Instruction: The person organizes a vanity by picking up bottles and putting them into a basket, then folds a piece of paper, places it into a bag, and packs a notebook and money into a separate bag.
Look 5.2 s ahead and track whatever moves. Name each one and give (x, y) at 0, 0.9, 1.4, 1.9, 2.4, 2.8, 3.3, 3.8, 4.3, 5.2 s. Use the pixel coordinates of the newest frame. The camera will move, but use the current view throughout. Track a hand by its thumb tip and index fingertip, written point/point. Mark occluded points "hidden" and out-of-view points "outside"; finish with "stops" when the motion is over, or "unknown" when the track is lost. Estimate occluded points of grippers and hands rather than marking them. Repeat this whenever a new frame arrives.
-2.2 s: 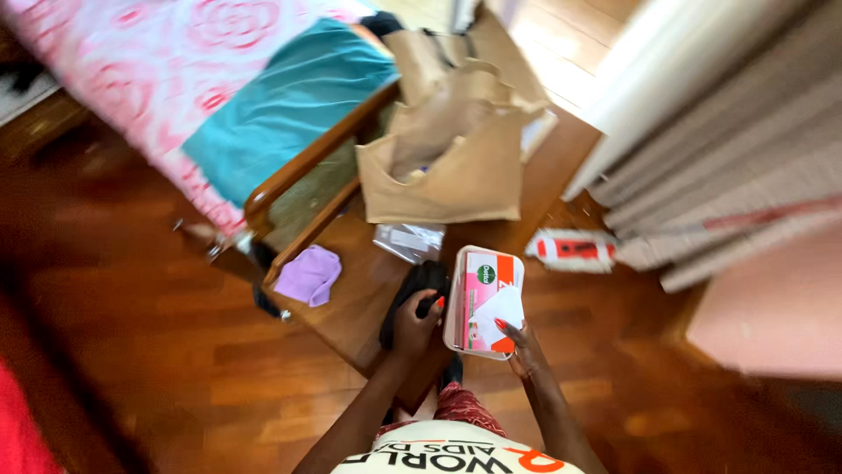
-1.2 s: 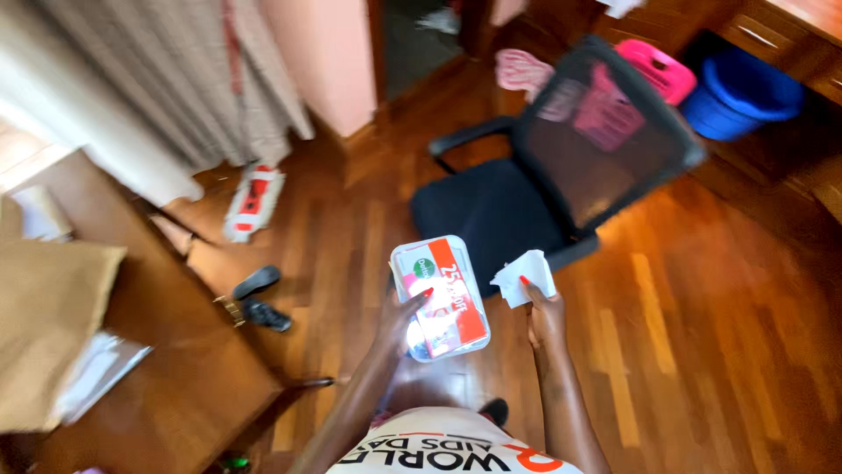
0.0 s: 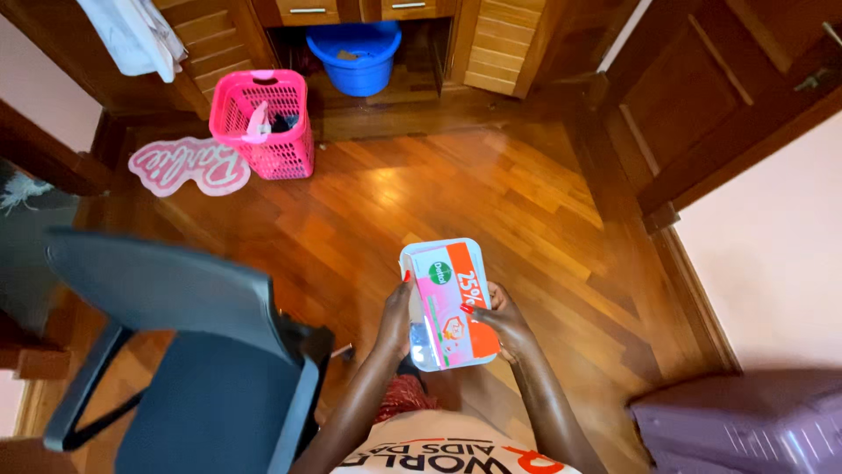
pink and red Dettol box: (454, 302) (439, 80) outside outside outside outside outside outside outside outside
white-framed rectangular mirror: (446, 304) outside outside outside outside outside outside outside outside outside
black zip pouch: hidden (410, 121) (417, 42) hidden hidden hidden hidden hidden outside outside
left hand: (408, 278)/(426, 276) (394, 79)/(408, 80) outside outside outside outside outside outside outside outside
right hand: (468, 311)/(468, 289) (456, 63)/(451, 64) outside outside outside outside outside outside outside outside

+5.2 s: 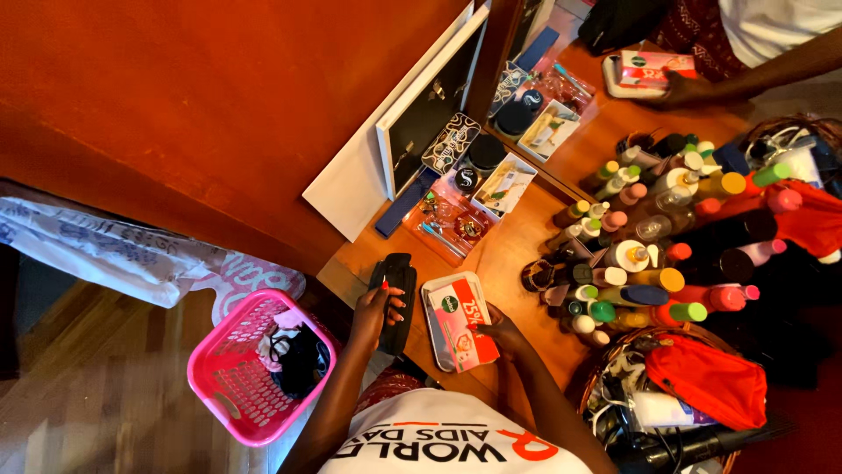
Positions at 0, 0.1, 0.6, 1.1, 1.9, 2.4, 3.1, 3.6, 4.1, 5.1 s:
pink and red Dettol box: (463, 323) (463, 319) (459, 320) (454, 307) (512, 289) (541, 282) (566, 284) (553, 264) (536, 227) (557, 203)
white-framed rectangular mirror: (454, 323) (453, 319) (452, 321) (445, 304) stops
black zip pouch: (393, 300) (394, 299) (393, 302) (397, 303) (457, 324) stops
long thin pale stick: hidden hidden hidden hidden (499, 258) (502, 264) (504, 278) hidden hidden hidden
left hand: (384, 285)/(400, 294) (387, 285)/(402, 293) (389, 284)/(403, 291) (401, 289)/(415, 297) (457, 304)/(468, 319) (470, 312)/(480, 327) stops
right hand: (473, 329)/(469, 304) (472, 324)/(468, 302) (463, 323)/(486, 300) (445, 340)/(479, 302) (511, 309)/(527, 293) (574, 291)/(533, 263) (567, 285)/(546, 255) (560, 270)/(572, 242) (540, 220)/(560, 197) (530, 204)/(557, 188)

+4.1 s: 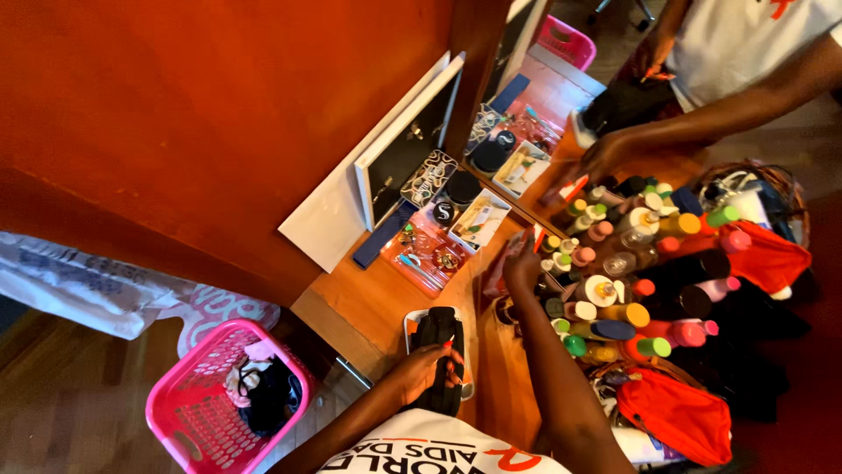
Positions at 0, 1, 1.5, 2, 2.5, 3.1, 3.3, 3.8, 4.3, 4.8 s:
pink and red Dettol box: (510, 261) (530, 238) (522, 252) stops
white-framed rectangular mirror: (418, 337) (418, 337) (418, 337) (454, 361) (449, 367) (452, 349) (451, 350) (448, 354) (453, 353) (459, 360)
black zip pouch: (438, 358) (436, 355) (438, 362) (426, 359) (423, 366) (423, 368) (426, 369) (427, 371) (423, 371) (416, 371)
long thin pale stick: hidden hidden hidden (474, 290) (456, 369) (437, 357) (438, 362) (433, 354) (435, 359) (426, 353)
left hand: (446, 345)/(456, 363) (445, 346)/(454, 362) (447, 351)/(457, 366) (426, 341)/(438, 350) (433, 349)/(449, 346) (434, 354)/(445, 363) (436, 351)/(447, 361) (425, 348)/(434, 356) (426, 352)/(437, 362) (412, 347)/(426, 357)
right hand: (514, 255)/(533, 232) (504, 239)/(529, 224) (477, 290)/(495, 267) (465, 322)/(472, 301) (459, 349)/(459, 338) (455, 352)/(476, 354) (460, 348)/(475, 348) (453, 333)/(469, 339) (453, 327)/(460, 319) (476, 324)/(472, 326)

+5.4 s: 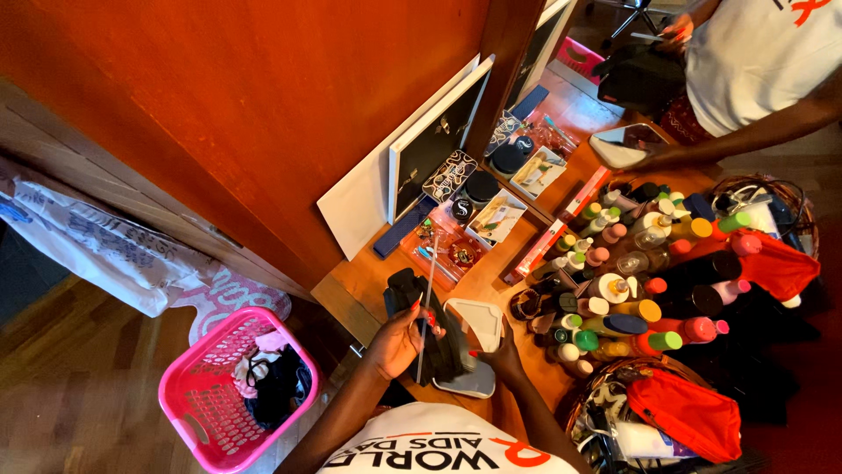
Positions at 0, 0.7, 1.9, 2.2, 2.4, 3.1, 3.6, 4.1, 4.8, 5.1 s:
white-framed rectangular mirror: (470, 348) (515, 250) (563, 316) (595, 332) (675, 373) (821, 360) (816, 360) (800, 360) (760, 344) (780, 336)
black zip pouch: (428, 325) (420, 324) (406, 307) (402, 313) (397, 311) (398, 298) stops
long thin pale stick: (428, 309) (426, 312) (428, 281) (428, 282) (433, 286) (440, 322) stops
left hand: (412, 305)/(423, 315) (412, 309)/(424, 319) (432, 292)/(434, 301) (432, 300)/(427, 303) (423, 294)/(417, 299) (735, 408)/(732, 397) (698, 391)/(692, 387) (700, 393)/(694, 390) (707, 387)/(696, 385) (706, 388)/(696, 387)
right hand: (470, 353)/(503, 312) (515, 246)/(551, 217) (570, 324)/(593, 311) (596, 356)/(616, 346) (681, 421)/(703, 406) outside (835, 389)/outside (823, 383)/(830, 376) (769, 363)/(786, 362) (797, 350)/(805, 335)

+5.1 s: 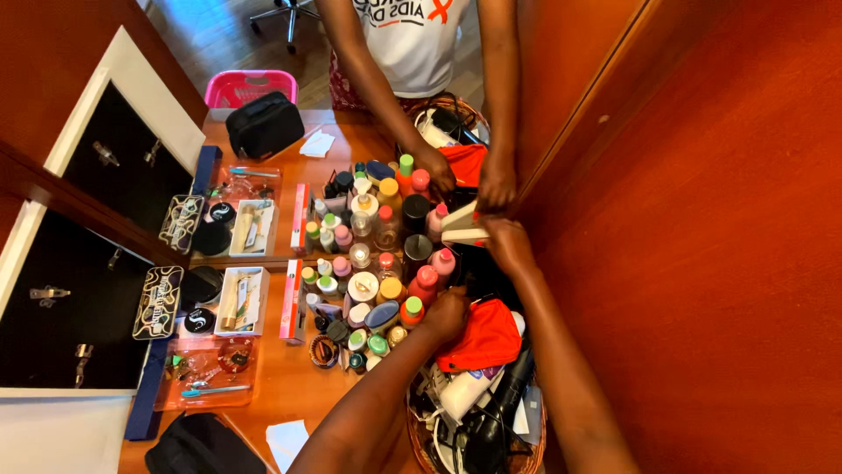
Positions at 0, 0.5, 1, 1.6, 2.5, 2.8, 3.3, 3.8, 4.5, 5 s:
white-framed rectangular mirror: (471, 237) (494, 249) stops
black zip pouch: (204, 448) (204, 448) (204, 448) (204, 448) (204, 448) (204, 448) (204, 448) (214, 452) (226, 448) (205, 461)
white piece of paper: (287, 442) (287, 442) (287, 442) (287, 442) (287, 442) (287, 442) (287, 442) (287, 442) (298, 428) (318, 426)
long thin pale stick: (247, 441) (247, 441) (247, 441) (247, 441) (247, 441) (247, 441) (247, 441) (249, 437) (252, 432) (277, 430)
left hand: (469, 310)/(464, 313) (471, 306)/(467, 307) (471, 312)/(472, 307) (474, 302)/(476, 301) (433, 377)/(437, 362) (406, 424)/(409, 430) (385, 433)/(392, 438) outside outside outside
right hand: (486, 239)/(482, 225) (516, 246)/(514, 248) (514, 249)/(510, 248) (508, 254)/(503, 249) (449, 393)/(465, 360) (436, 409)/(455, 371) (414, 428)/(428, 390) outside/(261, 460) (262, 471)/(264, 443) (291, 452)/(290, 433)

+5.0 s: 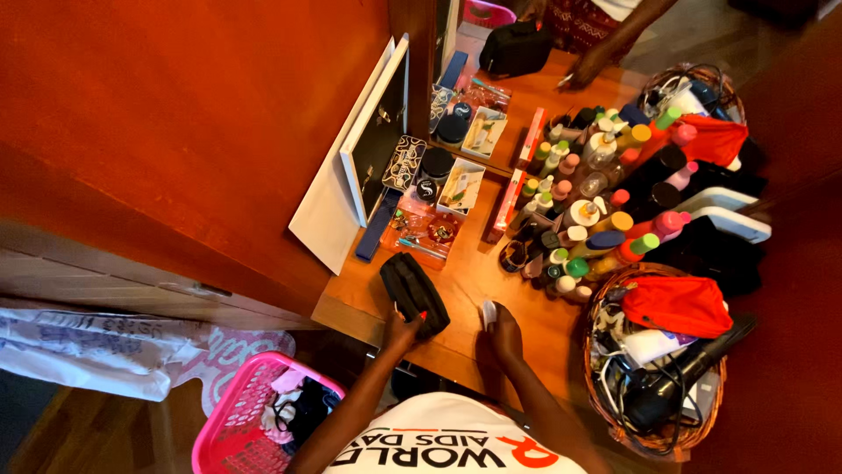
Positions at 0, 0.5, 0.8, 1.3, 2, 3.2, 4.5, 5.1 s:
white piece of paper: (488, 313) (478, 310) (488, 316) (488, 314) (492, 305) (495, 297) (500, 300) (497, 318)
long thin pale stick: (471, 298) (468, 279) (479, 271) hidden hidden (526, 247) (596, 265) (523, 269)
left hand: (426, 316)/(418, 304) (485, 310)/(466, 304) (484, 307)/(471, 311) (488, 304)/(474, 307) (488, 298)/(479, 299) (470, 291)/(460, 292) (474, 291)/(465, 299) (483, 299)/(474, 300)
right hand: (489, 316)/(491, 301) (492, 307)/(490, 291) (504, 320)/(505, 298) (507, 335)/(519, 301) (519, 304)/(522, 318) (535, 301)/(542, 312) (568, 298)/(557, 289) (531, 307)/(531, 290)

